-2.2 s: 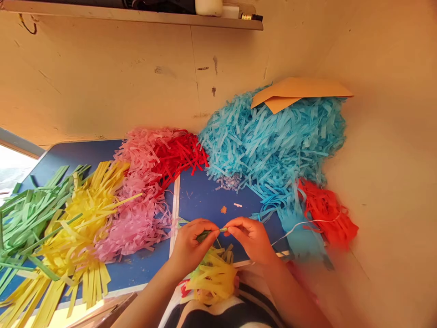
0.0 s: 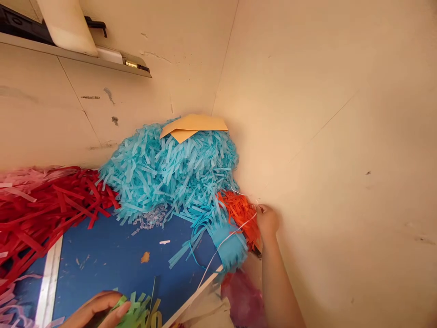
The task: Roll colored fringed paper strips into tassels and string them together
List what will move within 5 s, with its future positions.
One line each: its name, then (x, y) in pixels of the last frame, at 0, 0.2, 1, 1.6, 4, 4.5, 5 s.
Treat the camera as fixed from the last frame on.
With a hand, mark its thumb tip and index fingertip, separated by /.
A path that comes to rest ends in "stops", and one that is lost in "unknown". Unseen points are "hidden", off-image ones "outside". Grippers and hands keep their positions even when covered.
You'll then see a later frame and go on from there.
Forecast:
white string: (227, 238) (210, 266) (140, 311) (147, 293) (202, 241) stops
orange fringed paper strip: hidden hidden hidden hidden hidden (240, 217) (255, 210)
right hand: (256, 207)/(254, 209) (213, 233)/(210, 236) (148, 292)/(143, 303) (141, 311)/outside (248, 227)/(243, 228) (246, 215)/(245, 218) (262, 188)/(259, 189)

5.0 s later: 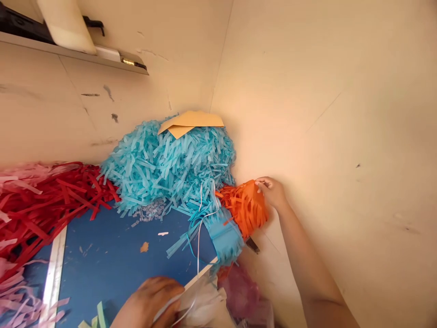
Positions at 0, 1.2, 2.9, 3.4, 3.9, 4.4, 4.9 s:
orange fringed paper strip: (250, 202) outside (115, 265) (116, 294) (120, 286) (119, 285) (116, 287)
right hand: (257, 181)/(254, 182) outside (136, 251)/(141, 234) outside/(109, 304) (133, 285)/(139, 283) (136, 268)/(139, 270) (133, 267)/(133, 269)

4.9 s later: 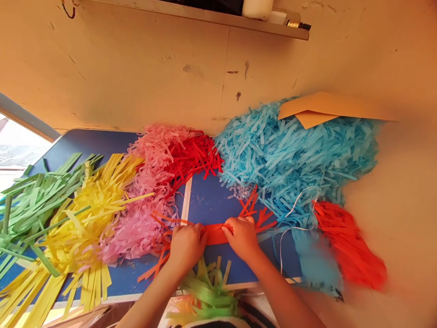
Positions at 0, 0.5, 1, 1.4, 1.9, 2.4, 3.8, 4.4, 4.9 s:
orange fringed paper strip: (215, 234) (217, 233) (217, 233) (217, 227) (215, 227) (215, 226) (218, 227) (215, 224) (214, 223)
left hand: (203, 231)/(201, 236) (203, 228)/(203, 224) (206, 240)/(210, 238) (206, 235)/(208, 231) (204, 225)/(199, 232) (204, 222)/(198, 227) (204, 224)/(201, 230) (210, 227)/(210, 230) (211, 222)/(209, 228)
right hand: (226, 227)/(226, 228) (230, 223)/(231, 219) (230, 238)/(222, 234) (230, 230)/(226, 230) (230, 222)/(232, 228) (231, 219)/(232, 222) (233, 219)/(237, 225) (221, 222)/(223, 227) (219, 223)/(221, 224)

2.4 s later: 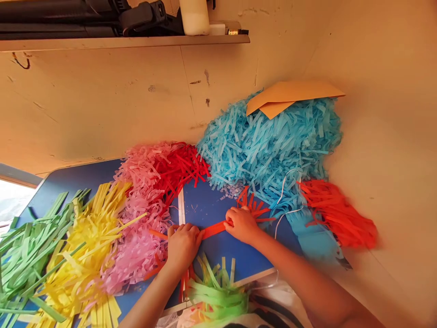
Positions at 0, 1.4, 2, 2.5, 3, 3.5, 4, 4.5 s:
left hand: (202, 229)/(198, 235) (202, 231)/(201, 238) (208, 232)/(209, 235) (209, 228)/(208, 233) (208, 232)/(212, 233) (206, 236)/(205, 239) (207, 233)/(205, 237) (215, 237)/(218, 235)
right hand: (227, 219)/(230, 222) (230, 219)/(235, 224) (218, 225)/(221, 229) (216, 226)/(218, 226) (221, 226)/(225, 230) (232, 225)/(236, 227) (233, 222)/(238, 225) (220, 229)/(223, 234)

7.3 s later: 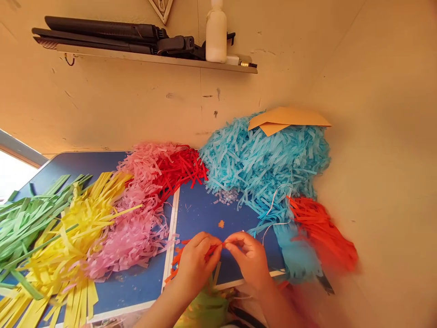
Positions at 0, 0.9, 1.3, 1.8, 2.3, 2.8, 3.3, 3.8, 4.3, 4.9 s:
white string: (265, 231) (265, 231) (265, 231) (265, 231) (264, 236) (265, 252) (246, 225) (246, 223) (238, 226) (303, 257)
orange fringed paper strip: (213, 253) (215, 251) (217, 246) (223, 244) (214, 259) (212, 259) (197, 266) (206, 266) (221, 257) (212, 262)
left hand: (218, 243)/(221, 248) (224, 252)/(226, 254) (219, 248)/(224, 247) (221, 246)/(227, 250) (220, 245)/(220, 251) (216, 238)/(213, 235) (210, 238)/(209, 237) (219, 246)/(218, 247) (227, 242)/(224, 245) (240, 218)/(244, 222)
right hand: (227, 244)/(226, 244) (225, 251)/(224, 255) (230, 243)/(226, 246) (233, 244)/(229, 247) (265, 207)/(260, 210) (257, 212)/(252, 219) (219, 251)/(228, 268) (219, 244)/(215, 244) (247, 217)/(240, 224) (314, 207)/(300, 198)

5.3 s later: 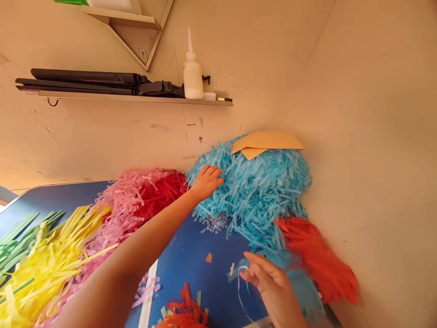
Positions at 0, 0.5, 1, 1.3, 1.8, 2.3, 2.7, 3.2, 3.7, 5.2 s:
white string: (240, 284) (238, 289) (235, 298) (224, 302) (211, 315) outside (197, 321) (198, 310) (198, 316) (199, 298)
blue paper tassel: (210, 185) (186, 152) (150, 174) (195, 274) (185, 290) outside outside outside outside outside
left hand: (221, 180)/(222, 182) (177, 138)/(172, 145) (157, 173)/(159, 172) (210, 277)/(212, 282) (184, 304)/(189, 297) (195, 299)/(196, 301) (203, 305)/(201, 302) (190, 286)/(189, 284) (194, 291)/(195, 298) (194, 296)/(192, 301)
right hand: (256, 263)/(246, 254) (242, 263)/(233, 252) (241, 268)/(239, 270) (213, 275)/(212, 270) (200, 292)/(198, 300) (202, 297)/(198, 306) (207, 290)/(202, 297) (211, 300)/(209, 270) (201, 291)/(202, 293) (202, 295)/(203, 315)

